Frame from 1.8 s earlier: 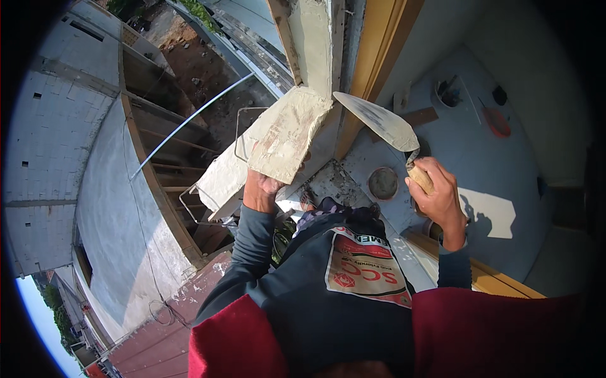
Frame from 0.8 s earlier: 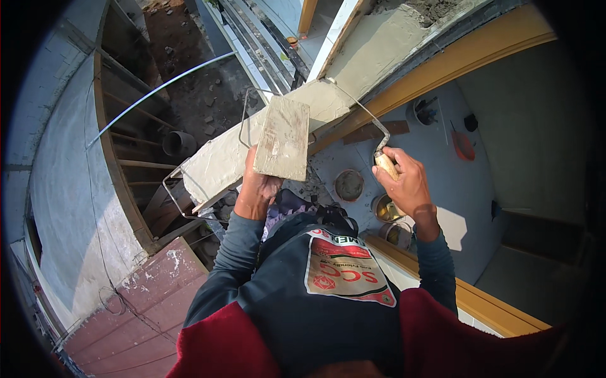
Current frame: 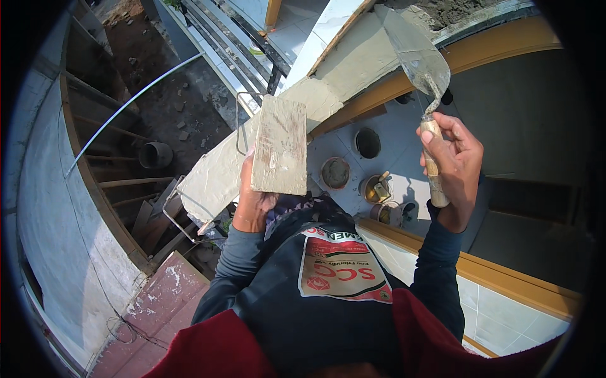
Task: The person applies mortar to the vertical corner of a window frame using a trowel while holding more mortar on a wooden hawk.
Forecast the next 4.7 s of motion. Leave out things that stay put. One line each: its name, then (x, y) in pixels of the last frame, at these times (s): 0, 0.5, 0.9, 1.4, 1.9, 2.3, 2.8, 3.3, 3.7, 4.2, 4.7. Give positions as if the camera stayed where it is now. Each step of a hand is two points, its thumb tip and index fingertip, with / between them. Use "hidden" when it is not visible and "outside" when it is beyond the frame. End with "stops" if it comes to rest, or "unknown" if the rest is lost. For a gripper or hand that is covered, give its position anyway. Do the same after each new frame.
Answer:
steel trowel with wooden handle: (429, 87) (361, 115) (410, 96) (407, 155) (359, 186) (341, 170) (331, 184) (332, 191) (344, 190) (354, 189) (388, 174)
rectangular wooden hawk: (280, 146) (278, 144) (281, 145) (329, 159) (316, 206) (301, 242) (304, 240) (310, 199) (319, 179) (335, 178) (363, 154)
left hand: (264, 148)/(278, 134) (262, 146)/(275, 132) (264, 145)/(281, 135) (336, 179)/(331, 157) (315, 208)/(314, 205) (292, 237)/(296, 241) (296, 233)/(296, 237) (307, 196)/(306, 197) (316, 176)/(318, 174) (330, 176)/(336, 176) (355, 154)/(365, 152)
right hand: (428, 132)/(430, 116) (354, 141)/(361, 132) (401, 137)/(401, 126) (403, 189)/(405, 178) (354, 196)/(355, 197) (341, 181)/(341, 179) (330, 188)/(329, 192) (335, 189)/(331, 193) (349, 195)/(342, 198) (348, 196)/(351, 194) (381, 191)/(384, 185)

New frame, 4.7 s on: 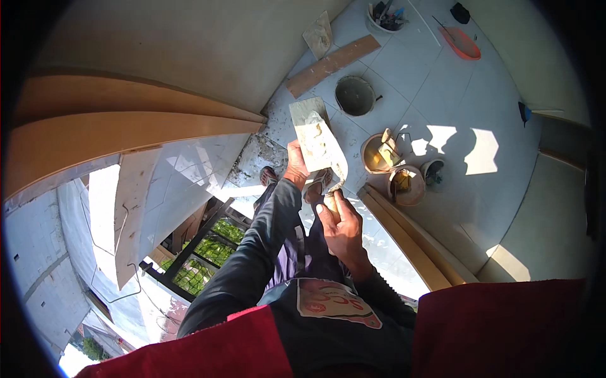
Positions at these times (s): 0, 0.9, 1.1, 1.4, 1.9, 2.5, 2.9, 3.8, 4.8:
steel trowel with wooden handle: (340, 172) (122, 241) (56, 214) (36, 177) (33, 217) (31, 222) (73, 163) (55, 184) (99, 239)
rectangular wooden hawk: (315, 135) (160, 226) (144, 237) (134, 233) (128, 234) (122, 234) (123, 231) (116, 232) (85, 224)
left hand: (303, 138)/(318, 131) (151, 233)/(156, 216) (136, 243)/(138, 229) (129, 239)/(129, 224) (122, 240)/(124, 224) (116, 239)/(116, 224) (116, 238)/(117, 221) (111, 238)/(110, 223) (81, 230)/(77, 216)
right hand: (322, 207)/(336, 191) (185, 290)/(167, 271) (107, 272)/(97, 231) (75, 242)/(75, 189) (91, 277)/(80, 232) (87, 278)/(74, 236) (95, 211)/(98, 177) (92, 243)/(92, 208) (157, 287)/(130, 275)

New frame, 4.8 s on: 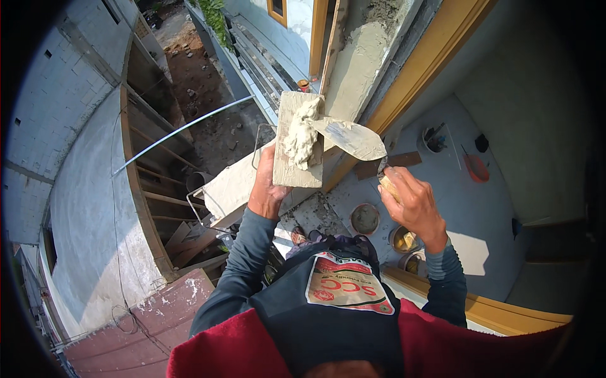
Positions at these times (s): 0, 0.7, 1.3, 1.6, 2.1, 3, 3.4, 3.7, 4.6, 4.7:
steel trowel with wooden handle: (366, 148) (403, 113) (369, 111) (377, 107) (369, 113) (423, 99) (444, 66) (445, 93) (398, 101) (382, 82)
rectangular wooden hawk: (299, 139) (283, 152) (268, 164) (263, 167) (259, 170) (284, 148) (291, 158) (281, 165) (253, 180) (253, 178)
left hand: (279, 139)/(299, 129) (264, 155)/(281, 144) (252, 166)/(267, 155) (249, 170)/(263, 158) (245, 174)/(258, 162) (265, 151)/(281, 139) (276, 159)/(293, 147) (264, 167)/(279, 154) (238, 186)/(252, 172) (237, 186)/(251, 172)
right hand: (383, 191)/(386, 172) (374, 152)/(382, 138) (350, 144)/(358, 133) (350, 145)/(360, 131) (343, 141)/(351, 131) (398, 133)/(412, 123) (486, 100)/(481, 84) (441, 137)/(450, 117) (368, 139)/(372, 122) (356, 119)/(358, 103)

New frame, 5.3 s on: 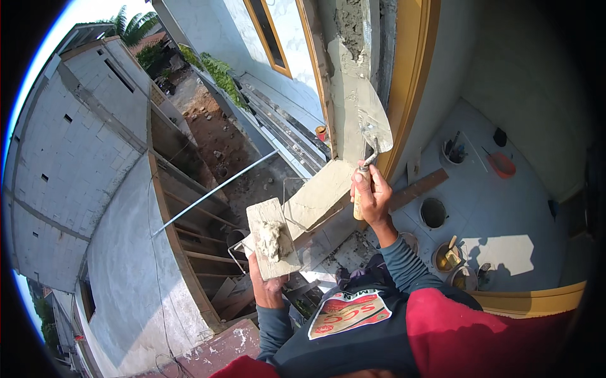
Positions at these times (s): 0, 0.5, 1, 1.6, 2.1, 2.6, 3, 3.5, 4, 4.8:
steel trowel with wooden handle: (373, 139) (341, 110) (363, 117) (339, 131) (354, 124) (348, 145) (341, 129) (373, 139) (352, 126) (388, 112)
rectangular wooden hawk: (274, 238) (271, 240) (269, 239) (268, 239) (271, 238) (271, 242) (271, 243) (274, 243) (288, 237) (295, 234)
left hand: (257, 245)/(266, 232) (256, 245)/(267, 233) (255, 245)/(265, 231) (256, 245)/(266, 234) (255, 244)/(265, 233) (256, 247)/(266, 233) (257, 247)/(269, 234) (259, 248)/(270, 235) (271, 245)/(282, 231) (280, 241)/(291, 226)
right hand: (356, 172)/(354, 160) (328, 143)/(324, 133) (347, 150)/(347, 138) (333, 161)/(329, 157) (340, 157)/(338, 147) (337, 168)/(334, 161) (327, 159)/(325, 150) (356, 164)/(358, 152) (338, 153)/(335, 145) (381, 151)/(379, 140)

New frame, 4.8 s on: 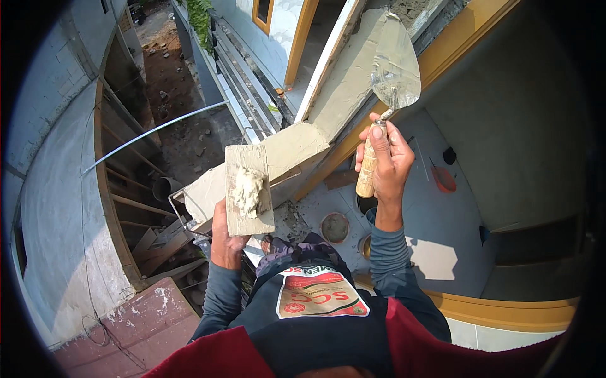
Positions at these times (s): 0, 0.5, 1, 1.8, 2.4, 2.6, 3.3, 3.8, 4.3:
steel trowel with wooden handle: (392, 94) (338, 152) (395, 88) (374, 122) (341, 149) (370, 121) (318, 158) (349, 186) (334, 172)
rectangular wooden hawk: (249, 189) (245, 196) (253, 191) (252, 195) (257, 195) (255, 194) (279, 157) (262, 144) (284, 159)
left hand: (231, 194)/(246, 180) (228, 199)/(243, 188) (234, 194)/(249, 183) (234, 198)/(249, 186) (238, 197)/(254, 186) (238, 196)/(253, 184) (260, 157)/(282, 149) (246, 144)/(267, 133) (272, 145)/(295, 137)
right hand: (375, 127)/(370, 116) (330, 170)/(330, 172) (381, 118)/(377, 109) (357, 152)/(359, 147) (335, 171)/(339, 176) (360, 151)/(360, 150) (357, 168)/(335, 175) (384, 202)/(360, 211) (342, 201)/(347, 184)

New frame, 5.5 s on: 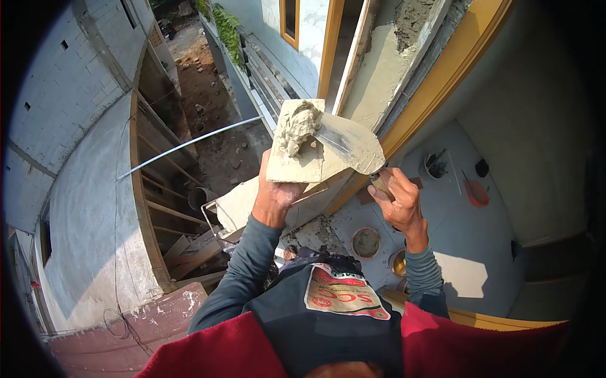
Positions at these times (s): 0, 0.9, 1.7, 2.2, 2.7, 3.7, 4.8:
steel trowel with wooden handle: (362, 154) (372, 141) (402, 94) (393, 88) (405, 131) (400, 63) (382, 104)
rectangular wooden hawk: (296, 142) (304, 145) (315, 143) (306, 149) (273, 166) (276, 166) (270, 174)
left hand: (277, 140)/(298, 129) (280, 144)/(306, 134) (296, 143)/(318, 135) (289, 148)/(310, 140) (254, 165)/(274, 157) (267, 169)/(280, 160) (266, 185)/(268, 173)
right hand: (372, 190)/(380, 177) (380, 176)/(389, 170) (397, 131)/(390, 122) (375, 131)/(377, 114) (385, 163)/(384, 149) (389, 95)/(382, 90) (365, 131)/(361, 122)

